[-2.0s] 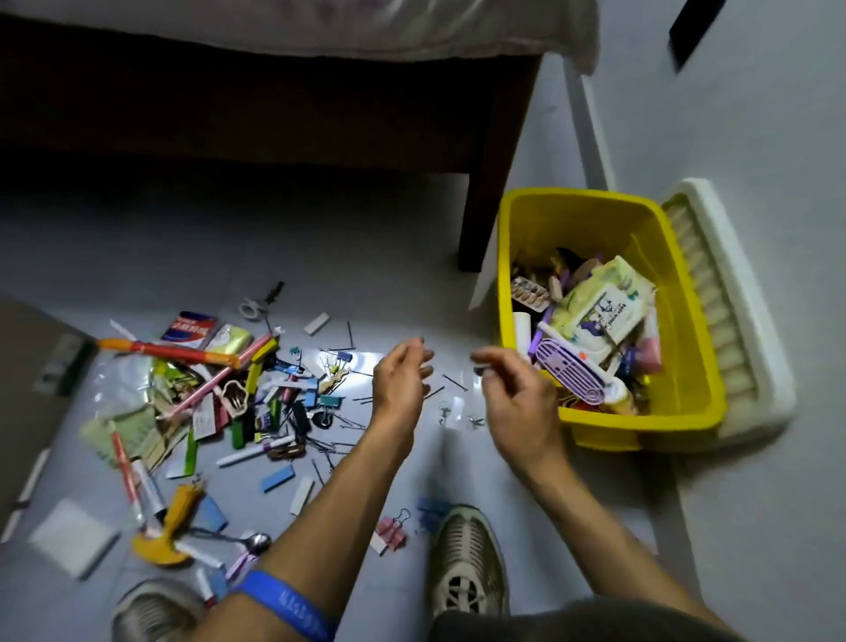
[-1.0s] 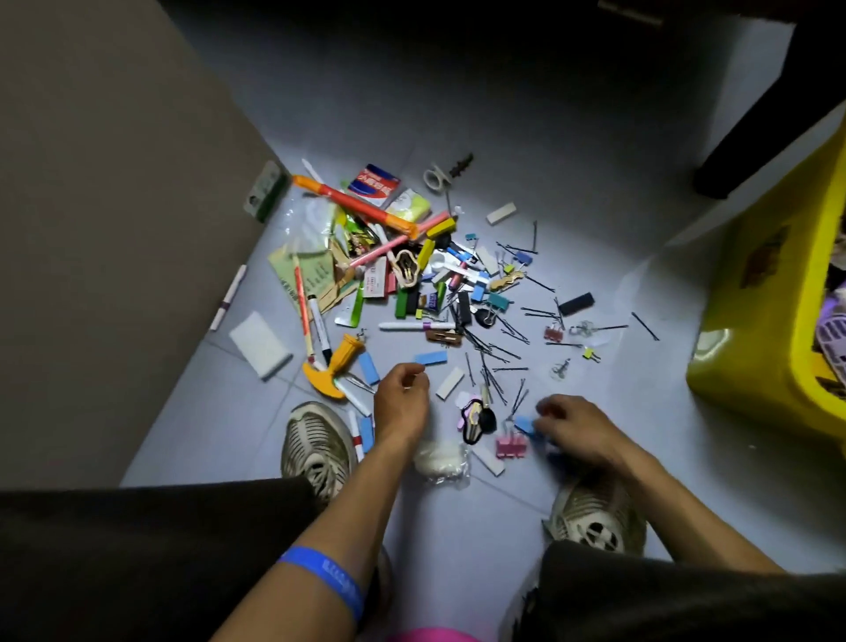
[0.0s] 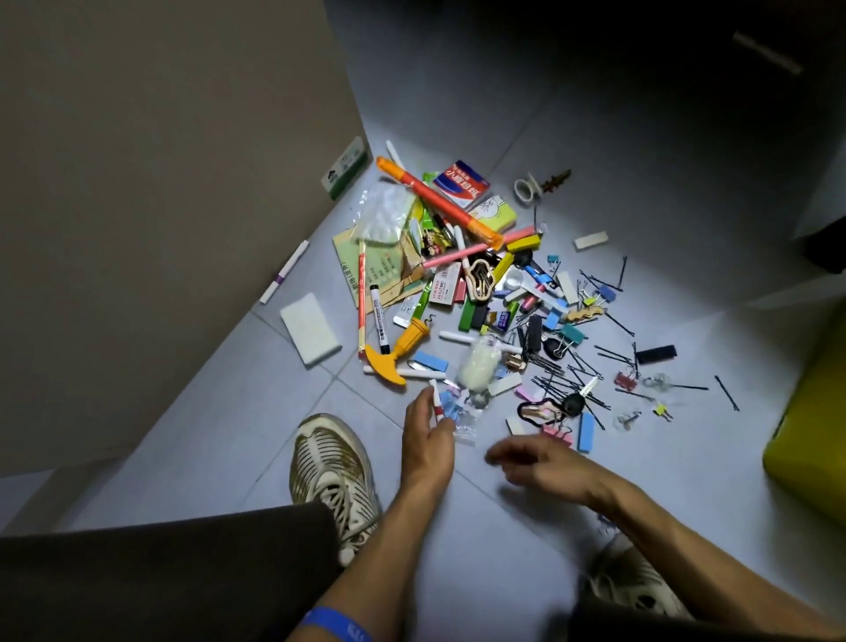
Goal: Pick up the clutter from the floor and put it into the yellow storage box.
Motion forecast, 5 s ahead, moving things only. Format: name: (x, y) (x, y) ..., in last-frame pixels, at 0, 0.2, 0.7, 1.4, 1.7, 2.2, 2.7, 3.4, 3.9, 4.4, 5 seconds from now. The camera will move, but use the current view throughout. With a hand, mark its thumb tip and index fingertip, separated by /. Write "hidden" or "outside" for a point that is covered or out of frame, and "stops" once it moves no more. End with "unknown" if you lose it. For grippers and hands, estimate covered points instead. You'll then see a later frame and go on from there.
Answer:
long orange-red stick packet: (440, 203) (440, 203) (440, 203) (440, 203) (440, 203) (440, 187) (443, 252) (502, 293) (490, 317) (470, 335) (471, 220)
white rectangular sponge: (311, 330) (311, 330) (311, 330) (303, 309) (324, 301) (336, 264) stops
white marker with purple band: (284, 271) (284, 271) (284, 271) (284, 271) (284, 271) (324, 270) (377, 260) (433, 258) (471, 251) (402, 157) (400, 168)
chopsticks in red wrapper: (362, 294) (362, 294) (362, 294) (362, 294) (362, 294) (362, 294) (386, 276) (426, 248) (481, 242) (402, 140) (409, 225)
pink stick packet: (476, 248) (476, 248) (476, 248) (476, 248) (476, 248) (476, 248) (515, 267) (517, 277) hidden hidden (483, 238)
white marker with red band: (436, 401) (435, 395) (433, 382) (434, 416) stops
pink binder clips: (558, 434) (536, 423) (553, 393) stops
left hand: (447, 411)/(432, 379) (423, 382)/(416, 352) (432, 394)/(432, 366) (334, 333)/(316, 311) (349, 319)/(326, 305) (324, 277)/(318, 269) (389, 254)/(378, 260) (438, 238)/(441, 237) (490, 253)/(483, 262) (412, 160)/(409, 164) (419, 158)/(417, 179)
right hand: (515, 474)/(494, 459) (563, 445)/(561, 459) (589, 438)/(582, 450) (543, 413)/(518, 387) (481, 372)/(459, 354) (458, 221)/(460, 197) (489, 264)/(475, 241) (541, 293)/(542, 288) (512, 344)/(508, 338) (508, 350)/(507, 347) (484, 247)/(493, 244)

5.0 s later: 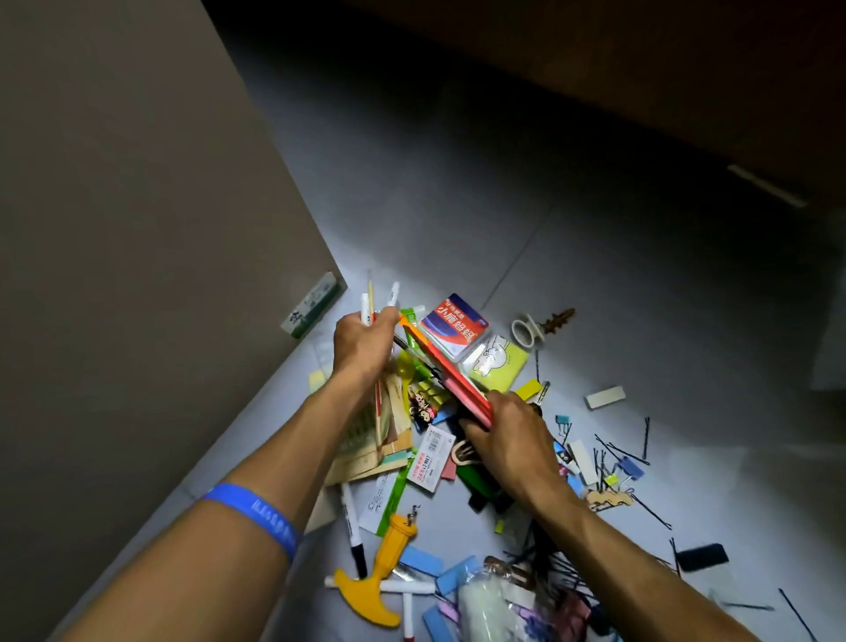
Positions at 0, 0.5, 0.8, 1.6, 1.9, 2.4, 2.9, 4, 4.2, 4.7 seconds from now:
long orange-red stick packet: (449, 368) (468, 343) (394, 359) (436, 350) (421, 353) (765, 383) outside hidden hidden hidden
white marker with purple band: (365, 311) (343, 372) (356, 395) (394, 452) (358, 446) (642, 586) hidden hidden hidden hidden
chopsticks in red wrapper: (375, 384) (382, 448) (399, 485) (431, 532) (394, 531) (600, 538) hidden hidden hidden hidden
pink stick packet: (465, 401) hidden hidden hidden hidden outside hidden hidden hidden hidden
left hand: (388, 309)/(385, 329) (366, 385)/(370, 368) (382, 400)/(386, 396) (424, 431)/(428, 427) (390, 438)/(394, 432) (639, 444)/(637, 453) unknown
right hand: (467, 417)/(477, 409) (487, 403)/(491, 399) (451, 386)/(453, 362) (459, 395)/(475, 395) (430, 401)/(449, 411) (699, 510)/(711, 535) outside (655, 601)/(693, 569) (604, 546)/(632, 510) (527, 474)/(533, 450)

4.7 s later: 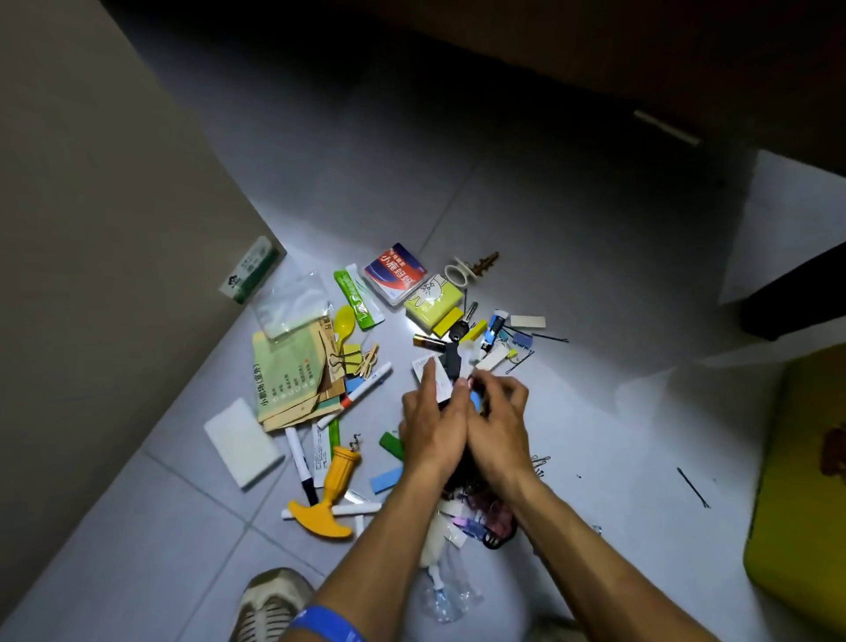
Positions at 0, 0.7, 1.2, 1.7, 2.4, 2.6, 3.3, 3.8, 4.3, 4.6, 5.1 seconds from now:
yellow toy hammer: (328, 498) (328, 498) (328, 498) (328, 498) (328, 498) (336, 498) (295, 507) (355, 473) (386, 438) (432, 417) outside
white item in clear wrapper: (434, 543) (434, 543) (434, 543) (434, 543) (434, 543) (434, 543) (434, 543) (442, 508) (450, 497) (484, 505) (742, 579)
pink binder clips: (494, 519) (494, 519) (494, 519) (494, 519) (494, 519) (494, 519) (494, 519) (466, 479) (441, 444) (492, 433) outside
left hand: (465, 379)/(436, 356) (485, 393)/(508, 387) outside outside (465, 448)/(484, 465) (384, 476)/(379, 463) (344, 502)/(299, 474) (417, 459)/(382, 441) (415, 428)/(420, 416) (452, 422)/(456, 421) outside
right hand: (460, 393)/(467, 376) (490, 417)/(489, 413) outside outside (559, 508)/(550, 504) (597, 519)/(593, 515) (481, 561)/(486, 555) (467, 446)/(486, 422) (451, 434)/(430, 425) (472, 404)/(463, 380) outside

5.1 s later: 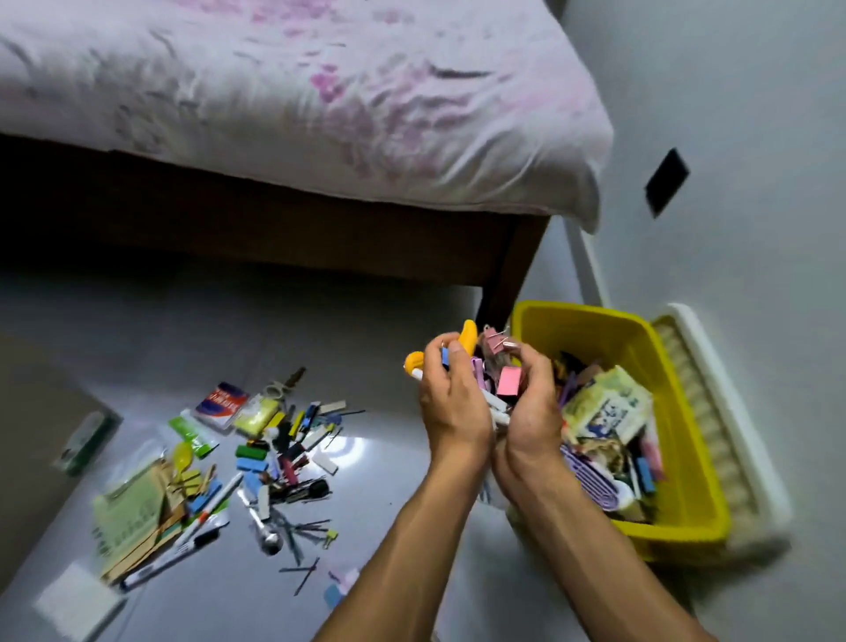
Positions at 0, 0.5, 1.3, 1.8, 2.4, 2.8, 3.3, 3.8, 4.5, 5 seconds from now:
yellow toy hammer: (443, 348) (606, 397) (572, 419) stops
white item in clear wrapper: (456, 495) (616, 467) stops
green rectangular block: (251, 453) (251, 453) (251, 453) (251, 453) (251, 453) (251, 453) (251, 453) hidden hidden (209, 463)
left hand: (463, 336)/(479, 332) (619, 402)/(622, 389) (426, 410)/(446, 403) (271, 479)/(271, 475) (319, 440)/(311, 435) (314, 426)/(310, 424) (316, 415)/(307, 411) (277, 409)/(284, 417) (284, 442)/(271, 444) (211, 456)/(211, 459)
right hand: (518, 344)/(490, 338) (690, 421)/(664, 418) (477, 399)/(471, 387) (343, 450)/(339, 440) (339, 433)/(343, 427) (354, 401)/(358, 392) (348, 415)/(356, 418) (326, 414)/(333, 407) (305, 415)/(295, 402) (288, 406)/(288, 416)

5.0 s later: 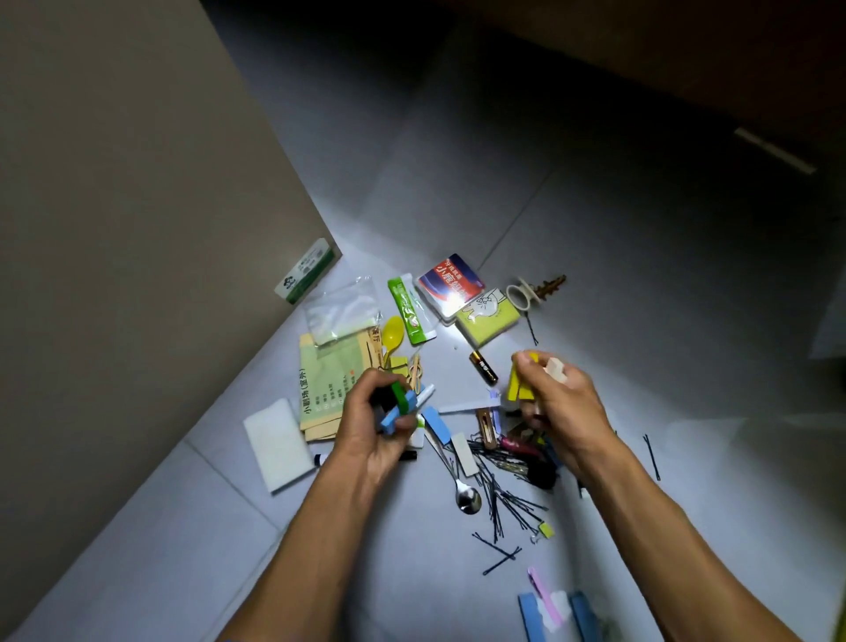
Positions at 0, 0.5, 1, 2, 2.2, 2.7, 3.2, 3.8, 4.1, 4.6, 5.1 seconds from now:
stack of green and tan paper envelopes: (337, 381) (337, 381) (337, 381) (337, 381) (337, 381) (337, 381) (337, 381) (337, 381) (337, 381) (312, 353) (459, 394)
clear bag with white pad: (341, 311) (341, 311) (341, 311) (341, 311) (341, 311) (341, 311) (341, 311) (341, 311) (341, 311) (329, 299) (432, 304)
yellow rectangular block: (521, 377) (467, 435) (461, 413) hidden hidden outside outside hidden hidden hidden hidden
green rectangular block: (399, 396) hidden hidden hidden hidden outside hidden hidden hidden hidden hidden
left hand: (403, 387)/(403, 391) (394, 429)/(396, 424) (399, 399)/(397, 397) (550, 633)/(528, 623) (542, 617)/(529, 607) outside outside outside (511, 617)/outside (373, 362)/(346, 313) (449, 323)/(436, 304)
right hand: (518, 359)/(511, 369) (453, 441)/(454, 435) (449, 420)/(449, 418) (564, 623)/(577, 617) (564, 609)/(577, 617) outside outside outside outside (528, 399)/(529, 336) (455, 323)/(483, 276)

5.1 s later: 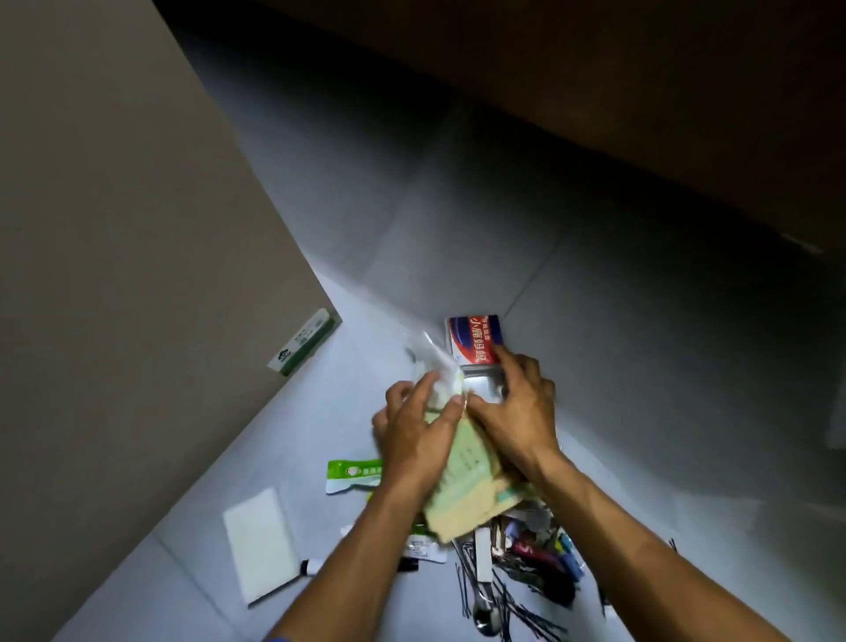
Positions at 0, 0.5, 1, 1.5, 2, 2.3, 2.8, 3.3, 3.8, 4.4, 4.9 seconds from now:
stack of green and tan paper envelopes: (465, 474) (456, 505) outside outside hidden hidden hidden hidden hidden hidden hidden
clear bag with white pad: (436, 371) (464, 374) (710, 432) outside hidden hidden hidden hidden hidden hidden hidden
red and blue plastic box: (475, 340) (475, 340) (475, 340) (475, 340) (475, 340) (550, 379) (524, 417) outside outside outside hidden
yellow-green tissue pack: (484, 388) (485, 433) (485, 481) (486, 525) (486, 525) (486, 525) (486, 525) (486, 525) (486, 525) (474, 501) (651, 581)
yellow plastic spoon: (433, 540) (433, 540) (433, 540) (433, 540) (433, 540) (433, 540) (433, 540) (433, 540) (443, 504) (454, 466) (675, 566)
left hand: (456, 397)/(441, 373) (456, 415)/(467, 411) (657, 467)/(670, 487) unknown
right hand: (462, 395)/(491, 344) (460, 441)/(465, 415) (687, 573)/(703, 535) unknown

